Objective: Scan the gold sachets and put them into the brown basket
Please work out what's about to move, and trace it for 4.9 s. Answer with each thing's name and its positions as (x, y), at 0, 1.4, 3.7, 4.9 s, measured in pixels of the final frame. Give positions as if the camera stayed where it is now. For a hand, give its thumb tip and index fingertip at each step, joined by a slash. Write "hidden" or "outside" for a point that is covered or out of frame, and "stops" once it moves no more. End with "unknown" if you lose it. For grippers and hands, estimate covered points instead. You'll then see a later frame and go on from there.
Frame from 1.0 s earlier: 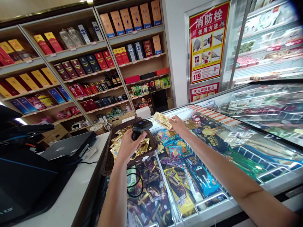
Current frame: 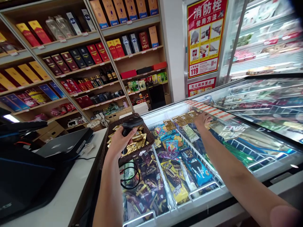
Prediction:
black handheld barcode scanner: (131, 124) (110, 128) (132, 128) (121, 127)
gold foil sachet: hidden (132, 129) (195, 115) hidden
left hand: (138, 129)/(131, 132) (117, 132)/(113, 138) (139, 132)/(133, 135) (127, 132)/(122, 137)
right hand: (197, 117)/(202, 111) (135, 132)/(135, 126) (195, 119)/(195, 115) (142, 131)/(140, 129)

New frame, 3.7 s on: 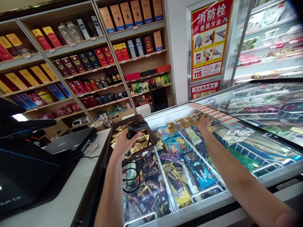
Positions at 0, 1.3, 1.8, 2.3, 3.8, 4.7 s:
black handheld barcode scanner: (136, 128) (126, 127) (129, 126) (139, 128) (143, 129) (121, 128)
gold foil sachet: hidden (141, 133) (167, 123) hidden (189, 119) hidden
left hand: (143, 133)/(137, 136) (132, 132)/(126, 137) (136, 131)/(130, 136) (144, 134)/(139, 137) (149, 136)/(143, 137) (128, 132)/(123, 137)
right hand: (198, 121)/(198, 117) (145, 132)/(143, 130) (170, 119)/(172, 120) unknown

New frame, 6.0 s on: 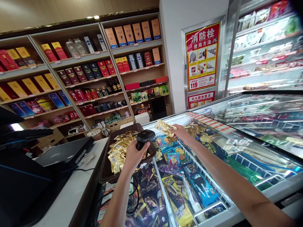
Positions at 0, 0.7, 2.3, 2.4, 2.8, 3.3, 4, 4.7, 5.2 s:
black handheld barcode scanner: (144, 137) (149, 138) (113, 137) (113, 137) (122, 136) (133, 138) (150, 142) (147, 140) (126, 137)
gold foil sachet: hidden hidden (134, 142) (134, 142) (154, 134) (165, 133) (170, 135) (181, 129) hidden
left hand: (150, 143)/(145, 147) (154, 145)/(150, 148) (119, 141)/(115, 147) (119, 141)/(115, 147) (128, 141)/(123, 146) (139, 143)/(134, 148) (155, 149)/(151, 150) (152, 147)/(148, 148) (132, 143)/(127, 147)

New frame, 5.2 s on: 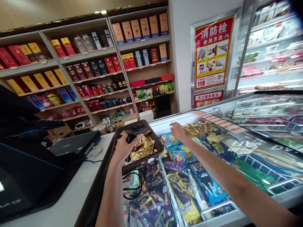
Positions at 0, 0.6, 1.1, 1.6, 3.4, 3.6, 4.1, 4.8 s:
black handheld barcode scanner: (136, 131) (127, 131) (133, 131) (145, 131) (135, 132) (121, 134) (124, 132) (129, 131)
gold foil sachet: hidden hidden (150, 138) (171, 129) hidden hidden hidden hidden
left hand: (142, 136)/(136, 141) (135, 135)/(129, 141) (139, 136)/(133, 141) (151, 137)/(144, 141) (141, 137)/(136, 141) (128, 138)/(122, 143) (131, 137)/(125, 143) (137, 135)/(129, 142)
right hand: (173, 129)/(170, 126) (142, 147)/(147, 144) (154, 135)/(153, 133) (174, 125)/(173, 123) (186, 131)/(183, 128) (175, 131)/(173, 129) (151, 157)/(147, 143) (146, 151)/(143, 143)

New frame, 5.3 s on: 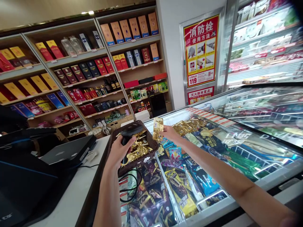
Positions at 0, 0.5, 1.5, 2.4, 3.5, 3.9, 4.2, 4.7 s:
black handheld barcode scanner: (131, 132) (147, 133) (135, 134) (114, 135) (139, 133) stops
gold foil sachet: (158, 128) (166, 127) (182, 126) hidden hidden hidden hidden hidden
gold foil sachet: hidden hidden hidden (131, 143) (157, 128) (158, 127) (159, 127) (180, 125)
left hand: (137, 137)/(131, 142) (153, 139)/(148, 141) (141, 139)/(136, 143) (121, 139)/(117, 145) (144, 137)/(139, 141) stops
right hand: (158, 133)/(157, 130) (169, 126)/(166, 126) (186, 129)/(184, 126) (134, 151)/(137, 141) (161, 130)/(162, 130) (162, 129)/(163, 128) (162, 129)/(163, 128) (182, 125)/(183, 124)

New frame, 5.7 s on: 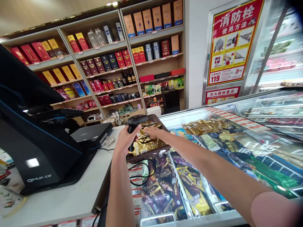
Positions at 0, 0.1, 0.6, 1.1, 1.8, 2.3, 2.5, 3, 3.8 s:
black handheld barcode scanner: (136, 121) (135, 120) (142, 120) (146, 119) (156, 124) (162, 124) (160, 124) (149, 122) (146, 121)
gold foil sachet: hidden hidden (154, 130) (172, 122) (173, 121) (179, 121) (180, 121) hidden hidden
left hand: (142, 125)/(137, 132) (142, 124)/(137, 131) (149, 125)/(142, 131) (153, 123)/(146, 129) (163, 128)/(156, 131) (168, 130)/(161, 132) (167, 129)/(160, 133) (156, 126)/(149, 131) (151, 126)/(145, 131)
right hand: (151, 136)/(143, 132) (151, 137)/(147, 135) (156, 135)/(157, 129) (177, 121)/(177, 124) (179, 121)/(179, 123) (180, 120)/(180, 122) (186, 119)/(185, 120) (207, 122)/(210, 120) (164, 133)/(165, 131)

